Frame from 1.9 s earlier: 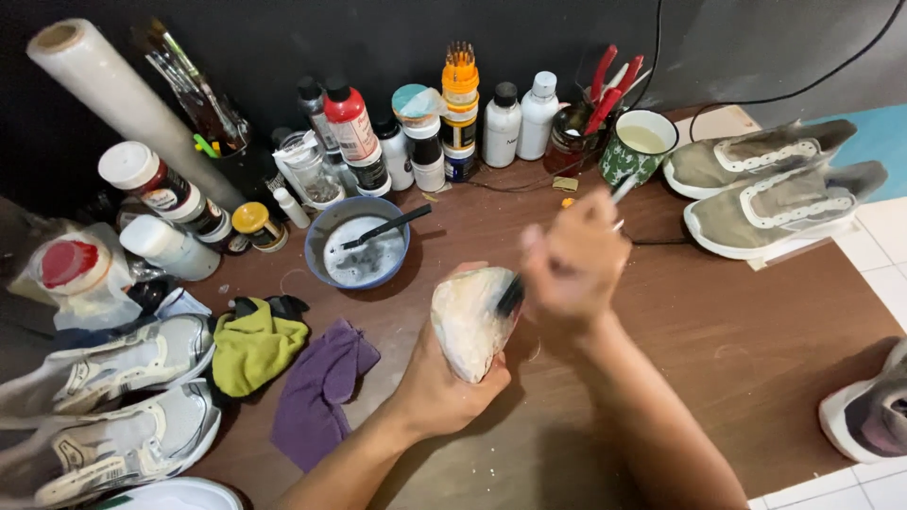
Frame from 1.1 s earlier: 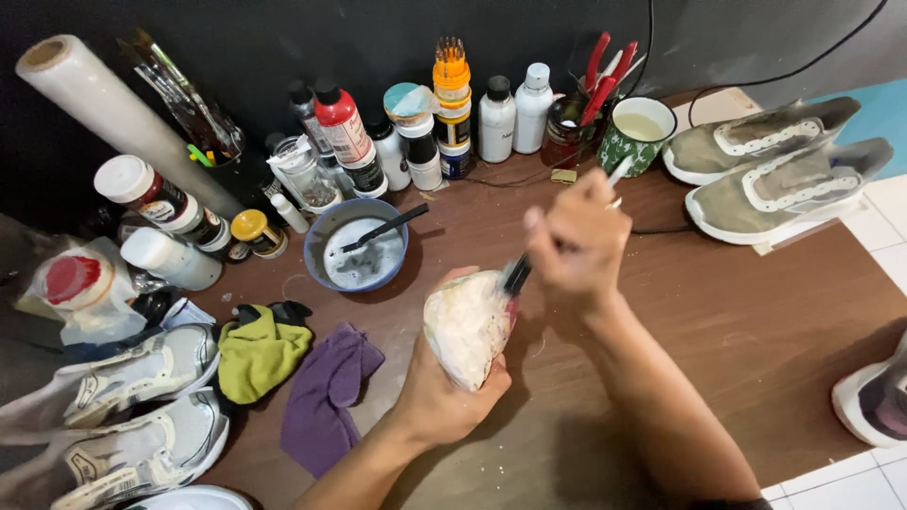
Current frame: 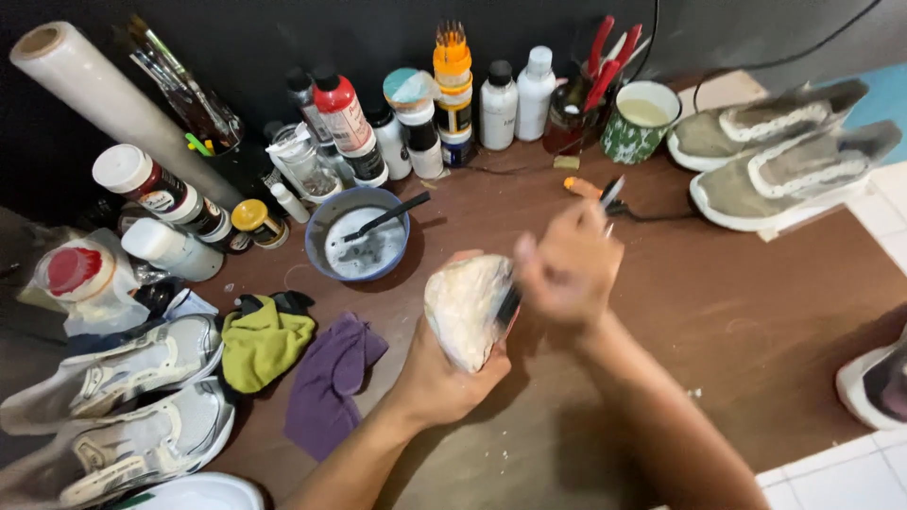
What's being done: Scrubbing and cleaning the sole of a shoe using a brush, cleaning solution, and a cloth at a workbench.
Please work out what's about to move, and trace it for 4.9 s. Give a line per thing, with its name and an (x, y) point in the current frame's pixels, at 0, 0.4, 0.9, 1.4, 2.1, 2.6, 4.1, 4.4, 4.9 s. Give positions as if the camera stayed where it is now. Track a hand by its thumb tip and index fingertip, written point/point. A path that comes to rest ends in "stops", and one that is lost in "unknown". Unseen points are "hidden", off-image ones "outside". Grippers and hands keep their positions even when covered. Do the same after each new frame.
small black scrubbing brush: (558, 254) (573, 221) (564, 243) (541, 261) (626, 376) hidden hidden hidden (431, 156)
left hand: (500, 345)/(493, 264) (502, 341)/(497, 265) (507, 342)/(490, 262) (505, 344)/(490, 256) (481, 343)/(463, 248) (490, 335)/(470, 244) (491, 333)/(466, 241) (491, 339)/(468, 249) (477, 338)/(466, 248)
right hand: (524, 238)/(551, 287) (542, 198)/(567, 252) (535, 226)/(563, 263) (507, 256)/(535, 296) (705, 222)/(715, 241) unknown

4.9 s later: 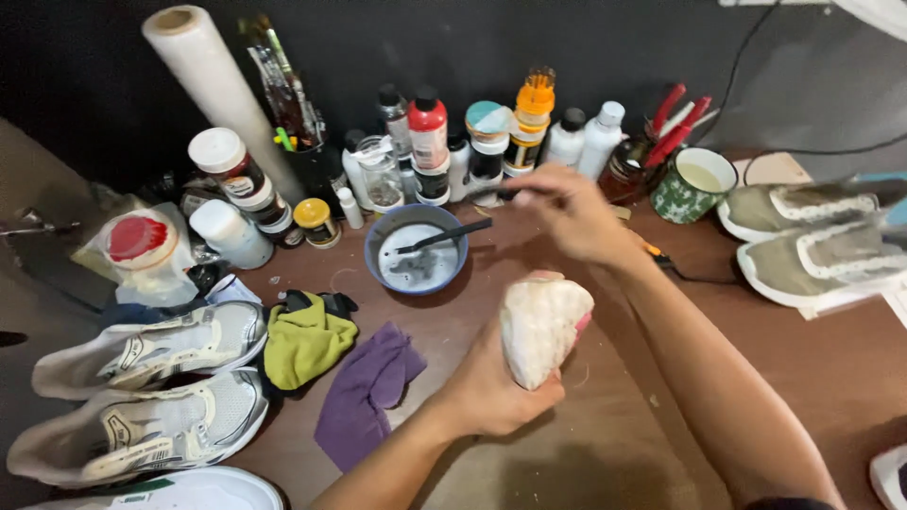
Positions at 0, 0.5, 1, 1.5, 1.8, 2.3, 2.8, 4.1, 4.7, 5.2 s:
pink and cream soled shoe: (543, 329) (539, 322) (536, 321) (567, 353) (562, 356) (554, 343) (559, 345) (561, 313) (509, 385) (506, 373)
small black scrubbing brush: (519, 186) (454, 236) (490, 180) (688, 317) (665, 336) (658, 302) (670, 292) (711, 329) (699, 328) (611, 358)
left hand: (555, 370)/(558, 280) (544, 370)/(550, 274) (547, 366)/(553, 277) (579, 400)/(591, 303) (583, 397)/(584, 303) (578, 394)/(577, 291) (585, 395)/(582, 294) (571, 353)/(525, 286) (554, 382)/(558, 344) (553, 374)/(521, 346)
right hand: (519, 197)/(504, 185) (454, 242)/(440, 242) (487, 193)/(474, 186) (652, 293)/(667, 342) (642, 298)/(654, 343) (608, 290)/(635, 328) (625, 279)/(641, 320) (707, 305)/(703, 348) (693, 318)/(688, 339) (582, 381)/(595, 367)

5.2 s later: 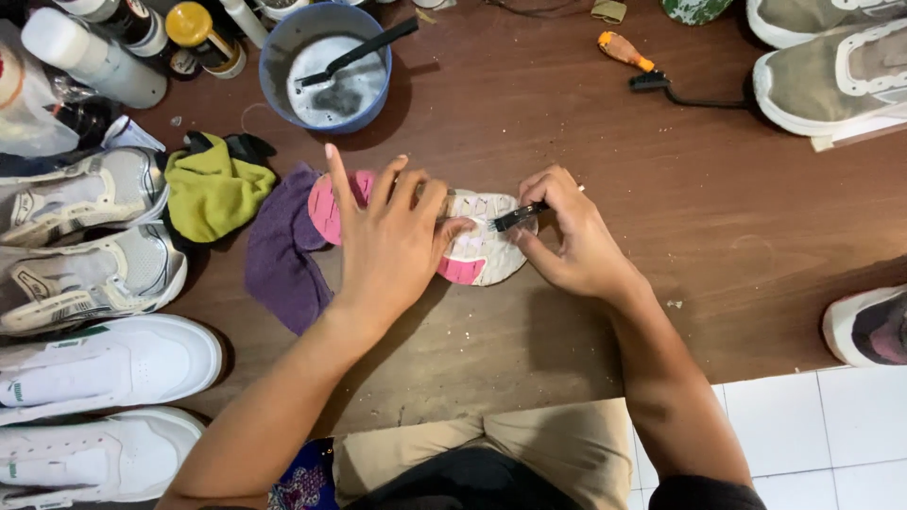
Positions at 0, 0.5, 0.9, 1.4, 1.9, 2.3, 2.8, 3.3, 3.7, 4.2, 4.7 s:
pink and cream soled shoe: (422, 224) (422, 202) (421, 194) (421, 192) (422, 194) (421, 186) (422, 190) (423, 197) stops
small black scrubbing brush: (546, 204) (547, 181) (575, 161) (528, 204) (568, 177) (530, 202) (524, 213) (561, 188) (555, 210) (553, 207) (575, 181)
left hand: (475, 223)/(443, 193) (456, 199)/(452, 173) (456, 191)/(446, 179) (455, 194)/(448, 177) (455, 194)/(446, 180) (456, 185)/(451, 171) (457, 193)/(448, 185) (454, 202)/(448, 185) stops
right hand: (511, 230)/(526, 214) (518, 202)/(539, 192) (515, 176)/(555, 203) (494, 208)/(530, 229) (507, 191)/(542, 218) (480, 203)/(518, 234) (494, 207)/(522, 231) (509, 205)/(541, 226) (515, 214)/(547, 233) (502, 225)/(534, 243) (523, 193)/(553, 220)

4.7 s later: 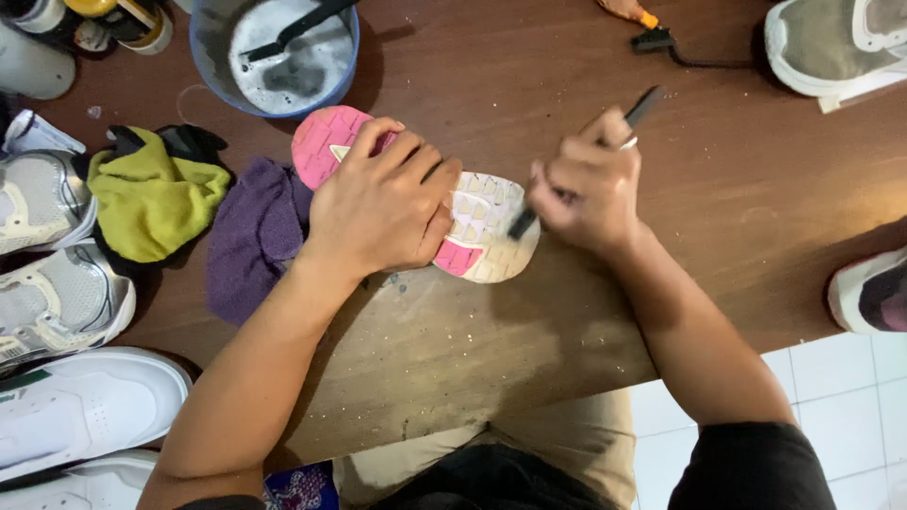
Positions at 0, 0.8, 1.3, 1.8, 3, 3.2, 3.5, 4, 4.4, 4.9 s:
pink and cream soled shoe: (415, 197) (418, 208) (417, 205) (417, 207) (429, 229) (429, 226) (431, 226) (431, 221) (432, 228) (431, 219)
small black scrubbing brush: (584, 163) (557, 182) (561, 188) (581, 174) (539, 206) (559, 185) (549, 199) (588, 155) (574, 186) (601, 153)
left hand: (444, 200)/(445, 173) (449, 211)/(448, 186) (441, 218)/(447, 193) (441, 213)/(444, 194) (458, 240)/(461, 208) (458, 237)/(456, 215) (459, 239)/(457, 218) (460, 237)/(463, 214) (455, 237)/(459, 215) (458, 239)/(465, 211)
right hand: (525, 180)/(558, 208) (522, 174)/(553, 207) (517, 187)/(549, 219) (533, 184)/(550, 224) (517, 198)/(534, 237) (511, 198)/(536, 229) (505, 204)/(546, 233) (545, 172)/(571, 202) (533, 189)/(552, 220) (558, 173)/(584, 202)

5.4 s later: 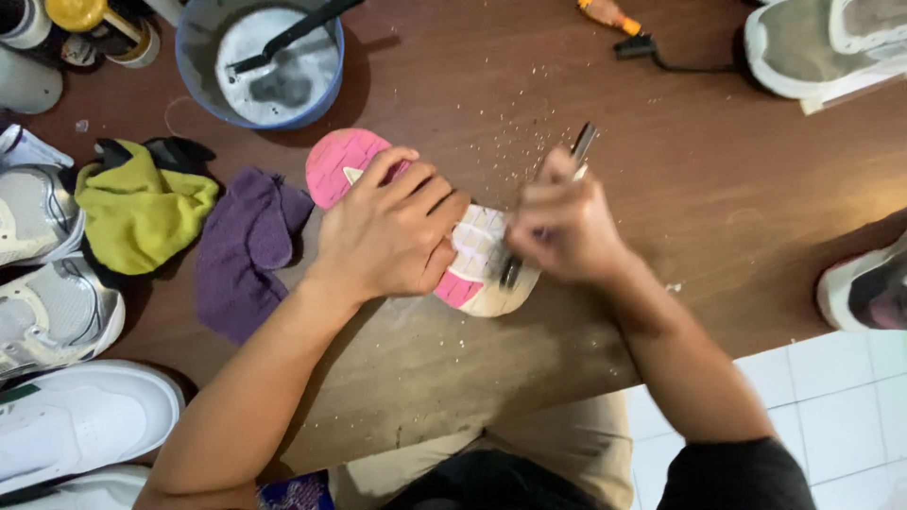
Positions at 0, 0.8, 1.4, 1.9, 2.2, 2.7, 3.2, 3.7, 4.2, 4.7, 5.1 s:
pink and cream soled shoe: (422, 224) (421, 220) (421, 217) (419, 220) (416, 211) (423, 213) (425, 221) (424, 219) (404, 208) stops
small black scrubbing brush: (548, 205) (553, 197) (575, 206) (556, 203) (543, 217) (571, 158) (603, 142) (554, 183) (584, 170) (578, 163) (541, 202)
left hand: (447, 230)/(450, 206) (447, 221)/(452, 196) (447, 215)/(448, 195) (450, 215)/(451, 185) (450, 218)/(456, 183) (447, 221)/(447, 193) (449, 230)/(451, 204) (447, 226)/(447, 207) (425, 207)/(431, 185) stops
right hand: (520, 201)/(540, 236) (517, 203)/(540, 227) (526, 213)/(551, 243) (531, 202)/(545, 223) (501, 222)/(539, 249) (534, 164)/(556, 195) (561, 142)/(576, 180) (532, 174)/(552, 209) (537, 183)/(542, 218) (534, 177)/(557, 208) (499, 206)/(528, 237)

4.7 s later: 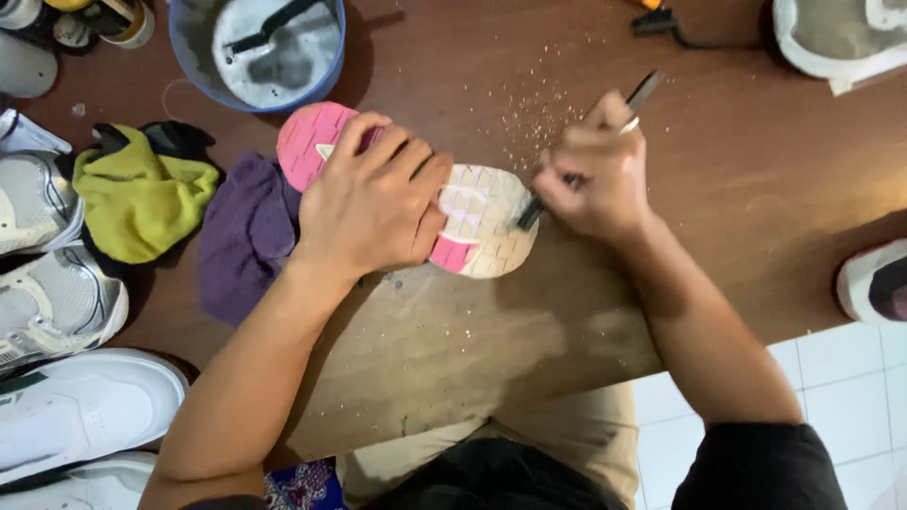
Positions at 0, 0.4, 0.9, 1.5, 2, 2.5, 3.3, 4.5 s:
small black scrubbing brush: (587, 150) (548, 191) (583, 149) (580, 166) (547, 210) (556, 209) (582, 187) (567, 183)
right hand: (541, 165)/(564, 198) (504, 196)/(534, 228) (531, 170)/(558, 194) (524, 180)/(553, 212) (506, 211)/(541, 233) (516, 208)/(553, 235) (530, 211)/(556, 222) (523, 195)/(548, 219)

